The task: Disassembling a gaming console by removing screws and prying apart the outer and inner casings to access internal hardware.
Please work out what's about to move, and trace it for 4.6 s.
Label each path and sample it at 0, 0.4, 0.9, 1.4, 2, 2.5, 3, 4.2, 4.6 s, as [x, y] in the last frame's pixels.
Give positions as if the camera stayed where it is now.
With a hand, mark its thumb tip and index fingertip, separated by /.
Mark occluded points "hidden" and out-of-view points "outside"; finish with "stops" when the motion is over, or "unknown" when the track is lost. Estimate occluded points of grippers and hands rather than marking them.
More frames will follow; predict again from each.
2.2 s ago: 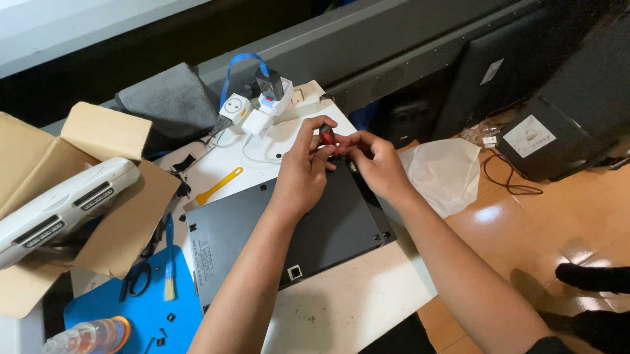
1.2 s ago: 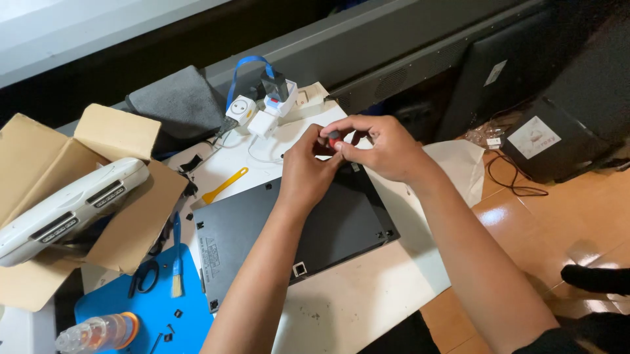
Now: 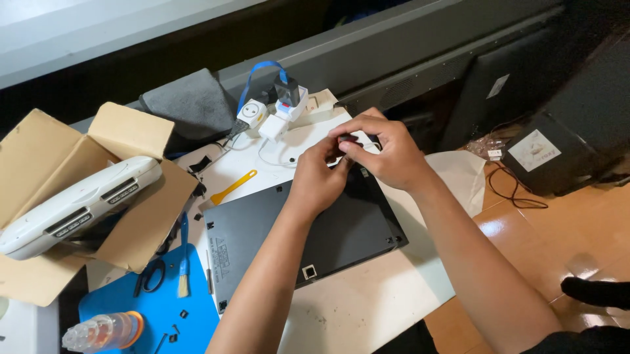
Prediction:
red-handled screwdriver: [346, 143] [346, 142] [346, 147] [337, 147] [318, 140] [322, 141] [331, 154] [228, 243] [185, 323]
black PS2 console body: [313, 233] [313, 233] [313, 233] [313, 233] [313, 233] [313, 233] [313, 233] [295, 243] [293, 242]
black console bottom cover: [313, 231] [313, 231] [313, 231] [313, 231] [313, 231] [313, 231] [313, 231] [294, 235] [290, 230]
left hand: [353, 152]/[352, 148] [351, 151]/[349, 145] [356, 154]/[347, 147] [360, 154]/[337, 154] [325, 144]/[329, 139] [325, 146]/[330, 142] [329, 162]/[330, 157] [232, 248]/[233, 235] [186, 329]/[180, 315]
right hand: [337, 146]/[335, 136] [344, 143]/[334, 136] [343, 148]/[346, 138] [368, 146]/[359, 142] [350, 161]/[351, 160] [352, 162]/[358, 159] [351, 165]/[356, 159] [327, 290]/[313, 232] [333, 274]/[309, 244]

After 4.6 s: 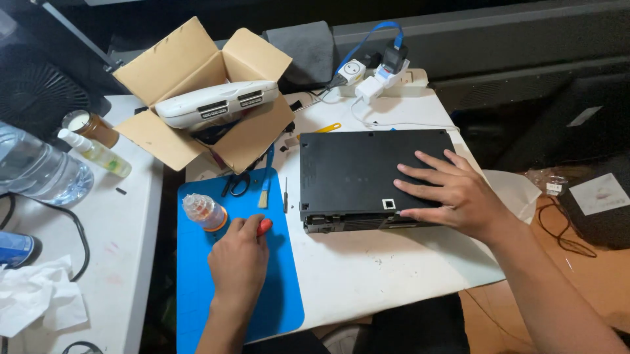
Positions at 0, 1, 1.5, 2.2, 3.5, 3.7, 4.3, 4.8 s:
red-handled screwdriver: [264, 227] [281, 187] [275, 141] [287, 125] [281, 208] [282, 206] [274, 204] [283, 221]
black PS2 console body: [379, 183] [402, 214] stops
black console bottom cover: [379, 172] [389, 154] [379, 112] [377, 105] [387, 162] [387, 159] [379, 154] [386, 174]
left hand: [264, 233]/[261, 220] [311, 164]/[312, 162] [301, 121]/[292, 114] [304, 112]/[296, 93] [292, 202]/[308, 187] [293, 204]/[309, 186] [288, 200]/[294, 177] [297, 207]/[310, 197]
right hand: [409, 219]/[397, 186] [484, 143]/[485, 122] [474, 126]/[474, 84] [457, 94]/[466, 74] [465, 206]/[474, 195] [462, 202]/[472, 189] [454, 193]/[462, 179] [458, 218]/[467, 210]

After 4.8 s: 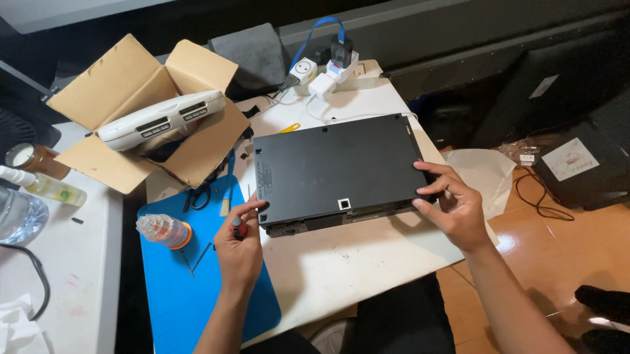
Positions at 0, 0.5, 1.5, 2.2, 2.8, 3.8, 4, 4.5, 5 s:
red-handled screwdriver: [239, 229] [243, 237] [209, 211] [211, 210] hidden hidden [202, 220] stops
black PS2 console body: [345, 215] [344, 183] [340, 178] stops
left hand: [253, 214]/[264, 202] [253, 222]/[270, 215] [253, 218]/[250, 210] [252, 216]/[249, 212] [245, 173]/[250, 167] [230, 191]/[233, 188] [212, 242]/[211, 229] [186, 259]/[184, 247] [206, 236]/[210, 219]
right hand: [413, 203]/[421, 195] [410, 194]/[421, 203] [411, 180]/[418, 172] [412, 180]/[418, 171] [409, 181]/[416, 173] [413, 181]/[416, 169] [409, 180]/[411, 169] [399, 171]/[397, 160] [404, 166]/[398, 160]

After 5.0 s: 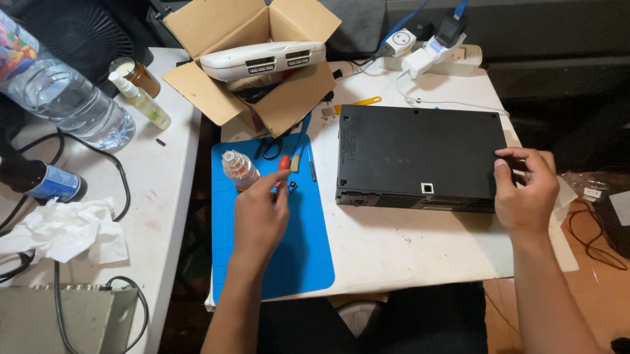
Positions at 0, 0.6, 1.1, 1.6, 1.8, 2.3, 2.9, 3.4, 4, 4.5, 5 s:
black PS2 console body: [423, 160] [423, 160] [423, 160] [425, 159] [429, 168] [460, 201] [437, 194] [438, 193] [440, 191] [445, 190] [420, 182]
black console bottom cover: [423, 151] [423, 151] [423, 151] [425, 152] [429, 163] [463, 199] [439, 192] [440, 191] [442, 189] [446, 188] [420, 178]
left hand: [285, 184]/[290, 170] [282, 156]/[292, 157] [311, 147]/[321, 141] [347, 135]/[349, 159] [365, 165]/[345, 150] [404, 232]/[368, 192] [327, 128]/[338, 129] [336, 132]/[333, 135] [299, 190]/[298, 176] [392, 231]/[356, 175] [361, 200]/[328, 166]
right hand: [503, 162]/[499, 154] [509, 164]/[501, 154] [510, 165]/[501, 154] [500, 162]/[510, 138] [498, 169]/[510, 137] [541, 182]/[535, 161] [524, 182]/[522, 166] [526, 180]/[523, 163] [527, 182]/[522, 160] [529, 182]/[526, 161] [499, 184]/[504, 155]

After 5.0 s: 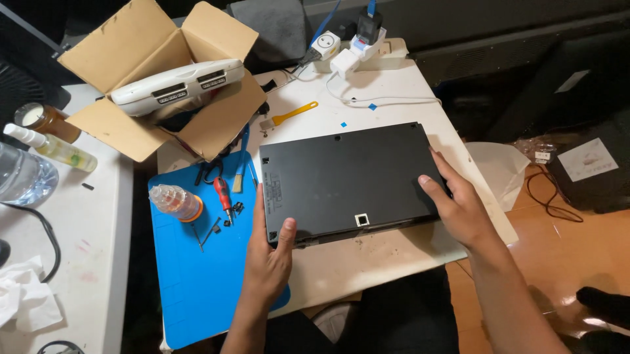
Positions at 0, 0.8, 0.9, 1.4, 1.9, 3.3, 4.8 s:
black PS2 console body: [351, 186] [354, 184] [353, 186] [356, 184] [374, 158] [369, 168] [366, 170]
black console bottom cover: [351, 182] [354, 182] [353, 183] [356, 181] [374, 178] hidden hidden
black top cover with PS2 logo: hidden hidden hidden hidden [374, 126] [368, 158] [364, 161]
left hand: [291, 217]/[259, 185] [277, 215]/[271, 190] [280, 216]/[274, 190] [282, 202]/[273, 183] [302, 208]/[268, 131] [291, 228]/[290, 179] [301, 206]/[268, 165]
right hand: [423, 177]/[428, 146] [433, 175]/[431, 146] [432, 177]/[431, 147] [414, 167]/[421, 135] [432, 180]/[464, 111] [417, 202]/[429, 159] [458, 165]/[455, 133]

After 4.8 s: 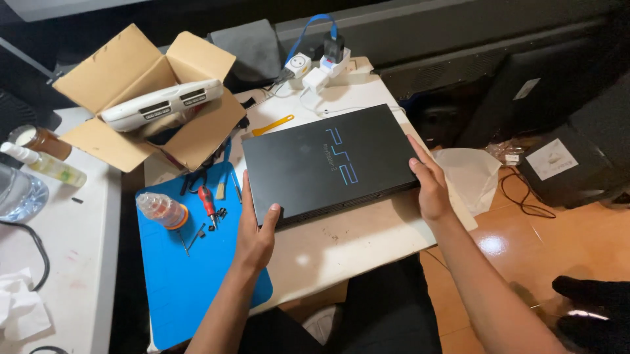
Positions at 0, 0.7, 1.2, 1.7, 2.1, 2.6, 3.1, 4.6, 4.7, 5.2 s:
black PS2 console body: [330, 168] [335, 171] [343, 172] [340, 174] [337, 179] stops
black top cover with PS2 logo: [330, 162] [333, 166] [341, 167] [334, 155] [327, 158] [327, 112] [310, 87] stops
left hand: [274, 205]/[244, 170] [278, 216]/[244, 174] [273, 210]/[244, 171] [276, 229]/[218, 168] [291, 237]/[218, 172] [260, 169]/[213, 127] [243, 105]/[206, 77] [253, 117]/[242, 95] [250, 121]/[246, 99] [176, 111]/[167, 85]
right hand: [412, 161]/[409, 134] [421, 173]/[415, 137] [437, 183]/[435, 141] [437, 161]/[440, 124] [429, 161]/[425, 136] [433, 105]/[429, 79] [386, 79]/[401, 50] [375, 81]/[384, 63] [379, 84]/[387, 66] [397, 98]/[399, 80]

